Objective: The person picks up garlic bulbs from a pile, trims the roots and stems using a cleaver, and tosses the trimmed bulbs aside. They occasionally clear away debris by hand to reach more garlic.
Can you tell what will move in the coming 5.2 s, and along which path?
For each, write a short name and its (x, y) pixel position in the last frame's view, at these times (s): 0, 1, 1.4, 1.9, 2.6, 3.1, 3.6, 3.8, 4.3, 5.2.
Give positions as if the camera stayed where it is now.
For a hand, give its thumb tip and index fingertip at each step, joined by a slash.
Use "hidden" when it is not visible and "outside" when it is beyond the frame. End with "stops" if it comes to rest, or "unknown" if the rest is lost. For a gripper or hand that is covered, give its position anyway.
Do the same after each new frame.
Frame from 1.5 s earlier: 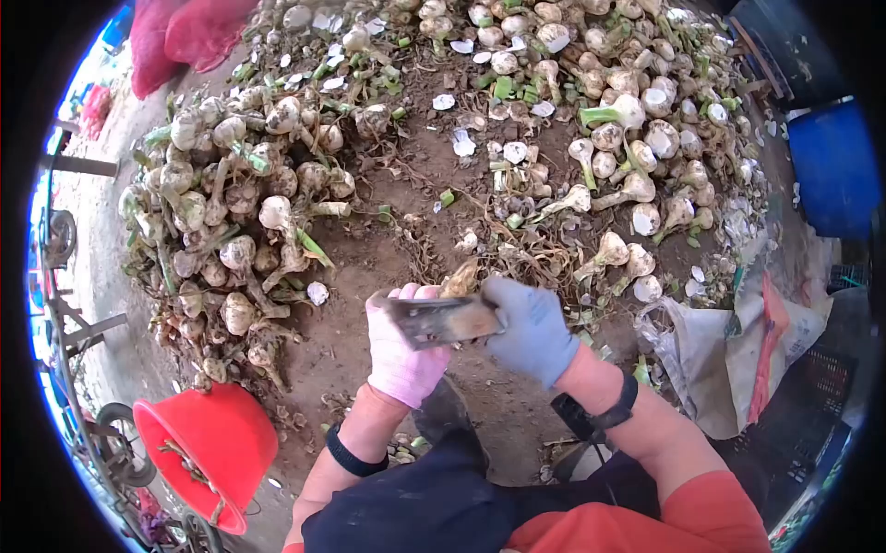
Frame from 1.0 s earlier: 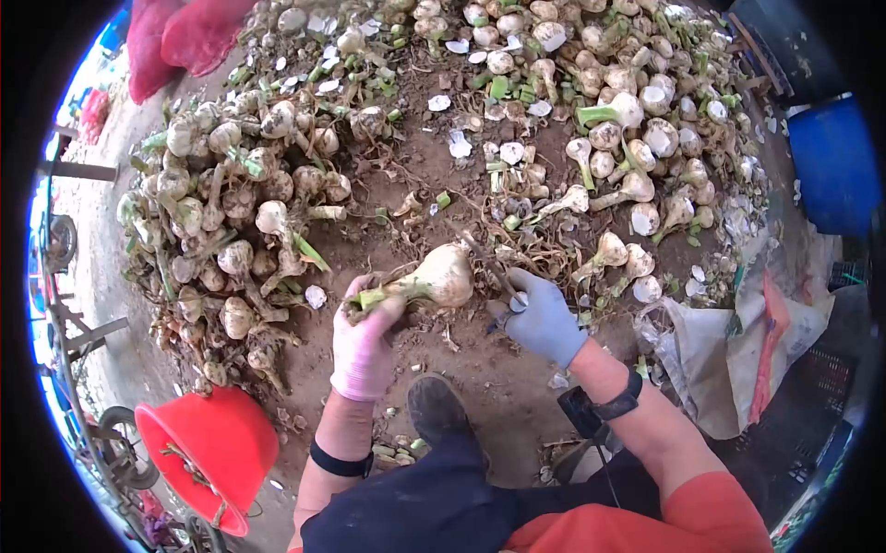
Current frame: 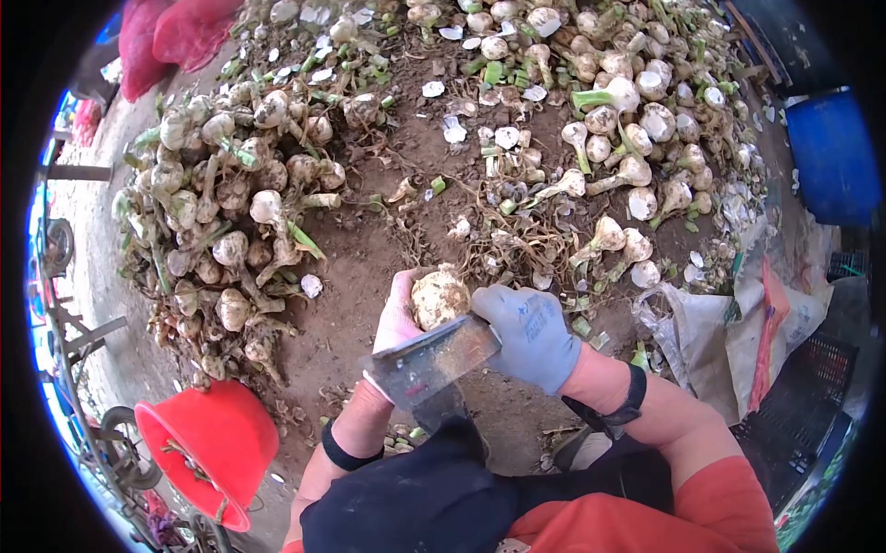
metal cleaver: (435, 359) (500, 228) (488, 238) (468, 258) (438, 343) (487, 248) (449, 315) (505, 251) (508, 232) (433, 335)
large garlic bulb: (440, 299) (543, 137) stops
garlic bulb with green stem: (266, 206) (274, 214) (414, 249) (435, 256) (442, 295) (446, 290) (394, 274) (400, 279) (458, 216) (565, 110)
garlic bulb with short stem: hidden hidden (317, 274) (317, 274) (317, 274) (317, 274) (317, 274) (317, 274) (316, 270) (434, 287)
left hand: (468, 323)/(434, 267) (296, 231)/(259, 205) (398, 269)/(358, 227) (441, 278)/(424, 232) (474, 329)/(450, 275) (474, 314)/(444, 267) (418, 272)/(419, 267) (408, 273)/(416, 266) (331, 272)/(297, 252) (476, 322)/(436, 269)
right hand: (475, 339)/(478, 311) (485, 282)/(501, 280) (482, 288)/(503, 283) (489, 286)/(501, 272) (475, 321)/(479, 299) (512, 278)/(521, 263) (481, 305)/(487, 292) (510, 271)/(517, 264) (491, 281)/(508, 279) (480, 322)/(479, 294)

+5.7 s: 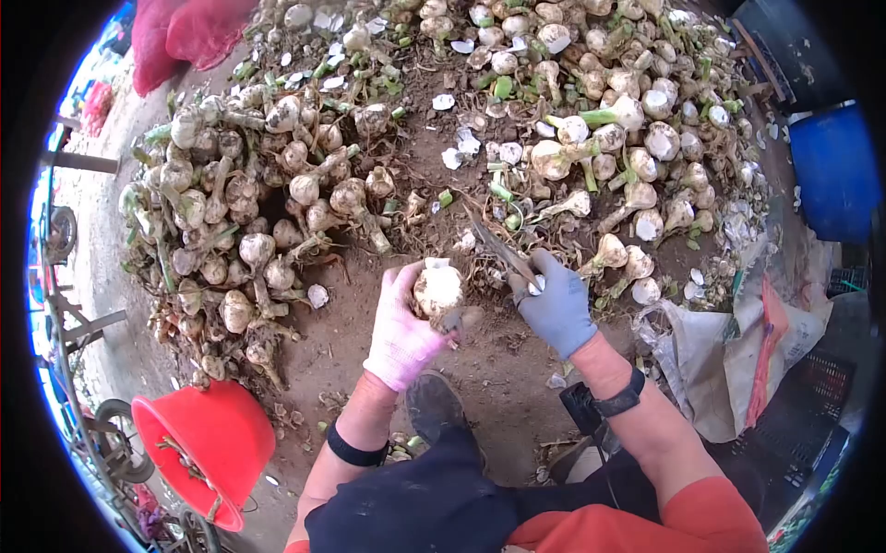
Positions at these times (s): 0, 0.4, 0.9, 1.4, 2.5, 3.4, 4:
metal cleaver: (496, 245) (452, 317) (520, 241) (514, 245) (492, 296) (455, 347) (525, 244)
garlic bulb with short stem: (439, 289) (407, 281) (427, 260) (591, 139) stops
round white garlic bulb: (305, 189) (305, 189) (305, 189) (313, 207) (408, 273) (455, 304) hidden
dirty garlic bulb with thick stem: (347, 198) (347, 198) (347, 198) (377, 220) (413, 240) stops
small garlic bulb: (379, 181) (379, 181) (379, 181) (394, 186) (401, 196) stops
left hand: (463, 310)/(433, 262) (401, 270)/(427, 269) (434, 256)/(430, 237) (353, 227)/(341, 197) (449, 296)/(397, 244) (472, 315)/(463, 286) (414, 255)/(406, 206)
right hand: (517, 279)/(530, 271) (479, 314)/(493, 306) (500, 289)/(514, 280) (497, 292)/(515, 293) (501, 317)/(511, 307) (493, 314)/(497, 297) (508, 294)/(527, 297)

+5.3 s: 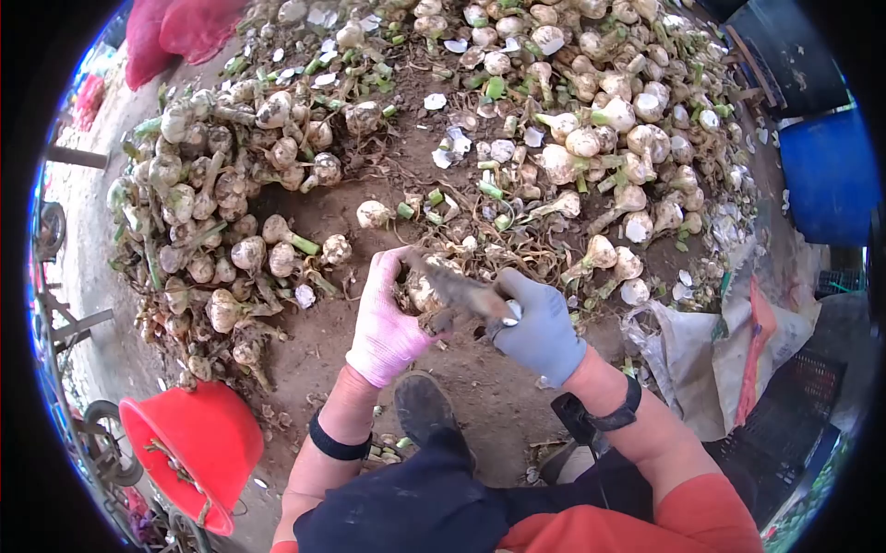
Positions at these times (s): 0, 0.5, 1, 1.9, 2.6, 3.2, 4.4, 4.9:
metal cleaver: (454, 288) (448, 351) (544, 260) (456, 283) (501, 252) (510, 241) (465, 263) (424, 333)
dirty garlic bulb with thick stem: (432, 283) (449, 302) (471, 281) hidden hidden hidden hidden hidden
small garlic bulb: (371, 214) (371, 214) (371, 214) (457, 264) (469, 324) hidden hidden hidden
garlic bulb with long pale stem: (391, 292) (391, 292) (391, 292) (391, 292) (391, 292) (386, 282) (450, 262) (443, 286)
left hand: (461, 315)/(421, 251) (455, 299)/(452, 274) (484, 286)/(484, 253) (445, 299)/(434, 248) (494, 336)/(474, 301) (403, 298)/(400, 269) (433, 306)/(428, 272) (436, 296)/(442, 263)
right hand: (485, 307)/(501, 299) (475, 329)/(489, 311) (530, 272)/(544, 265) (487, 300)/(501, 289) (521, 280)/(533, 269) (496, 296)/(514, 297) (480, 301)/(494, 289) (479, 327)/(488, 308)

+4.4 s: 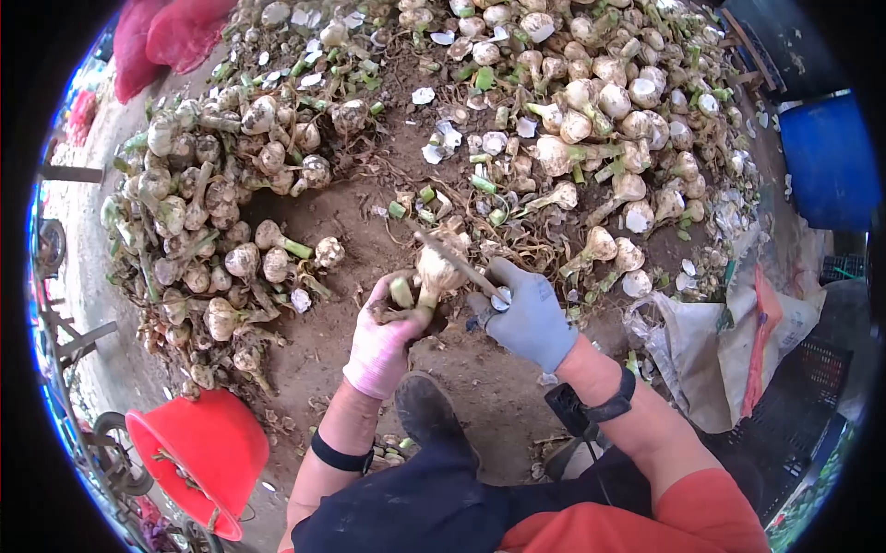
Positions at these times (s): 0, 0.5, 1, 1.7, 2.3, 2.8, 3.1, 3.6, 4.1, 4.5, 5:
metal cleaver: (457, 263) (416, 337) (497, 254) (486, 243) (419, 351) (484, 255) (472, 267) (456, 314) (503, 240) (478, 252) (410, 339)
garlic bulb with long pale stem: (442, 263) (435, 287) (456, 317) (514, 75) stops
small mottled garlic bulb: (328, 252) (328, 252) (328, 252) (382, 273) (430, 298) (451, 337) (408, 285) (406, 297) hidden hidden hidden
brownish garlic bulb: (277, 264) (277, 264) (277, 264) (277, 264) (277, 264) (277, 264) (277, 264) (277, 264) (277, 264) (356, 265) (423, 290)
left hand: (425, 309)/(419, 274) (425, 300)/(432, 264) (480, 332)/(475, 296) (407, 290)/(380, 255) (446, 301)/(442, 274) (476, 344)/(461, 308) (440, 295)/(412, 257) (398, 282)/(417, 290) (340, 233)/(297, 194) (363, 285)/(337, 248) (460, 324)/(417, 254)
right hand: (474, 301)/(488, 288) (473, 328)/(481, 309) (524, 285)/(531, 276) (480, 295)/(498, 291) (467, 335)/(470, 309) (500, 281)/(509, 269) (486, 293)/(498, 285) (477, 300)/(490, 291) (480, 292)/(495, 290) (468, 301)/(481, 287) (462, 328)/(467, 306)

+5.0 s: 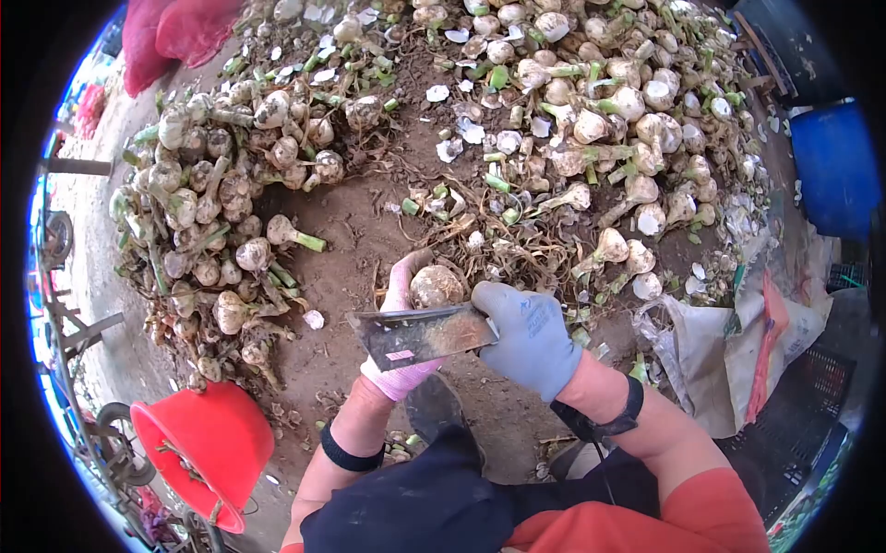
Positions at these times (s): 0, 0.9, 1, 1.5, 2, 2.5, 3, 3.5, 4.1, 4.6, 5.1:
metal cleaver: (422, 336) (482, 290) (460, 315) (529, 234) (510, 239) (456, 275) (428, 339) (483, 255) (459, 311) (512, 243) (463, 266)
brownish garlic bulb: (436, 288) (385, 267) (386, 271) (393, 247) (589, 125) stops
garlic bulb with green stem: (280, 229) (280, 229) (280, 229) (280, 229) (297, 234) (415, 265) (437, 294) (436, 286) (414, 284) (539, 190) hidden
large dirty garlic bulb: (253, 254) (253, 254) (253, 254) (253, 254) (256, 252) (301, 255) (301, 255) (301, 255) (301, 255) (301, 255) (391, 263)
left hand: (472, 322)/(431, 251) (422, 276)/(410, 253) (410, 273)/(410, 260) (415, 256)/(411, 233) (314, 244)/(301, 214) (428, 288)/(408, 243) (472, 323)/(441, 275) (463, 304)/(429, 264) (423, 289)/(431, 274) (461, 260)/(433, 191) (414, 282)/(379, 235)
right hand: (474, 327)/(480, 304) (495, 295)/(512, 291) (483, 301)/(501, 297) (504, 281)/(516, 277) (488, 292)/(502, 287) (487, 300)/(499, 286) (475, 327)/(477, 303) (508, 284)/(519, 271) (481, 298)/(496, 288) (494, 287)/(507, 280) (479, 296)/(494, 287)

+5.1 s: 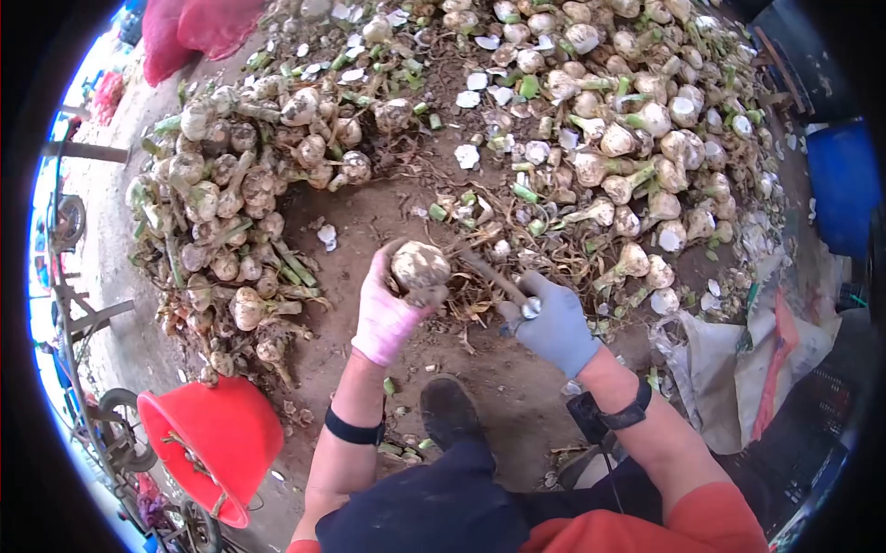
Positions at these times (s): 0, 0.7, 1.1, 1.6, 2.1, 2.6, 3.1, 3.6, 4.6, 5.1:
metal cleaver: (490, 275) (455, 350) (521, 259) (483, 322) (539, 251) (551, 242) (526, 233) (485, 276) (531, 249) (563, 234)
large dirty garlic bulb: (419, 268) (468, 304) (476, 310) (420, 276) (410, 266) hidden hidden hidden hidden hidden
muddy garlic bulb: (354, 167) (354, 167) (354, 167) (354, 167) (354, 167) (368, 178) (460, 228) (483, 257) (497, 331) hidden
left hand: (441, 289)/(408, 240) (504, 342)/(466, 278) (509, 349)/(478, 281) (421, 276)/(431, 266) (411, 256)/(432, 248) (376, 196)/(355, 170) (444, 249)/(444, 227) (489, 291)/(476, 251) (509, 337)/(493, 296) (433, 143)/(424, 94)
right hand: (505, 306)/(520, 297) (503, 337)/(508, 312) (543, 291)/(554, 285) (509, 318)/(524, 306) (527, 292)/(541, 286) (520, 286)/(536, 288) (519, 280)/(538, 277) (524, 297)/(534, 284) (550, 282)/(557, 268) (536, 276)/(553, 282)

